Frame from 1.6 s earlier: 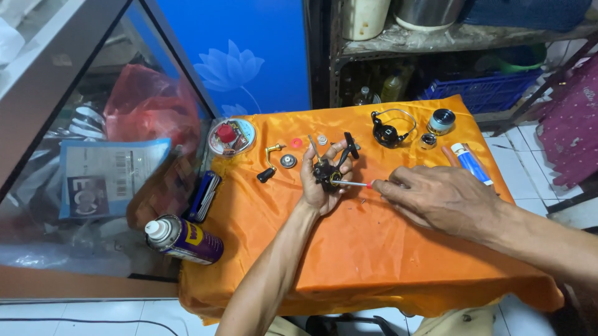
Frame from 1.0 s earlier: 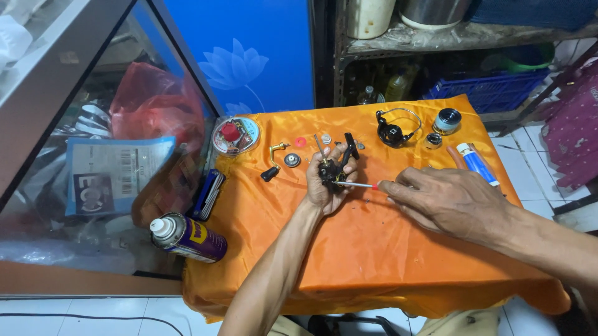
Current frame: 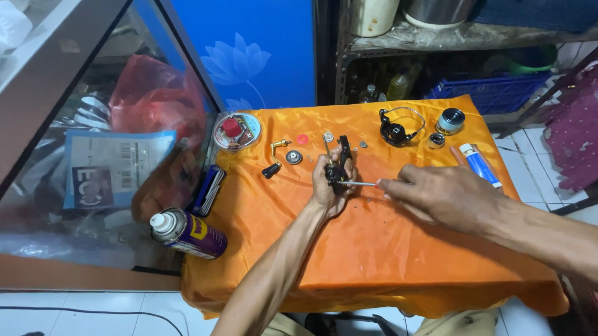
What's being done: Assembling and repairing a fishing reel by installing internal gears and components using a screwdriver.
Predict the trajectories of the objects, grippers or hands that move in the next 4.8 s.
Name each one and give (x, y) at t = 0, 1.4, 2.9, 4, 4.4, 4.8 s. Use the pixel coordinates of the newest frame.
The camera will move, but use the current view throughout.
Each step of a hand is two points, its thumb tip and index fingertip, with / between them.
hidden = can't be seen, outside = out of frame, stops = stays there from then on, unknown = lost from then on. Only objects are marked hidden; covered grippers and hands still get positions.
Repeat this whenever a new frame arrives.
black fishing reel body: (336, 173) (337, 174) (326, 168) (324, 163) (333, 166) (334, 167)
left hand: (333, 154)/(336, 160) (334, 154)/(345, 150) (312, 150)/(331, 142) (286, 145)/(346, 133) (323, 150)/(344, 143) (320, 154)/(355, 132)
right hand: (394, 203)/(385, 186) (394, 204)/(384, 188) (384, 205)/(385, 200) (378, 207)/(376, 199) (378, 206)/(376, 198) (372, 200)/(368, 193)

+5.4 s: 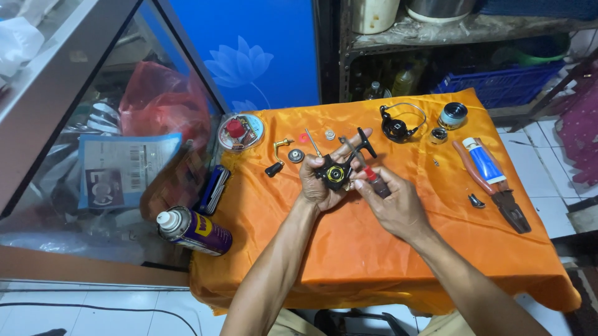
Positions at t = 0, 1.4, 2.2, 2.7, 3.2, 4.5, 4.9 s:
red-handled screwdriver: (368, 172) (366, 174) (374, 175) (382, 159) (387, 159) (358, 152) (357, 154)
left hand: (318, 162)/(365, 132) (320, 165)/(370, 132) (320, 156)/(363, 130) (315, 161)/(377, 130) (322, 166)/(371, 137) (340, 152)/(369, 137) (344, 152)/(358, 159)
right hand: (355, 186)/(354, 179) (352, 189)/(353, 184) (357, 190)/(358, 184) (356, 189)/(355, 178) (362, 175)/(362, 170) (350, 179)/(354, 176) (352, 178)/(356, 182)

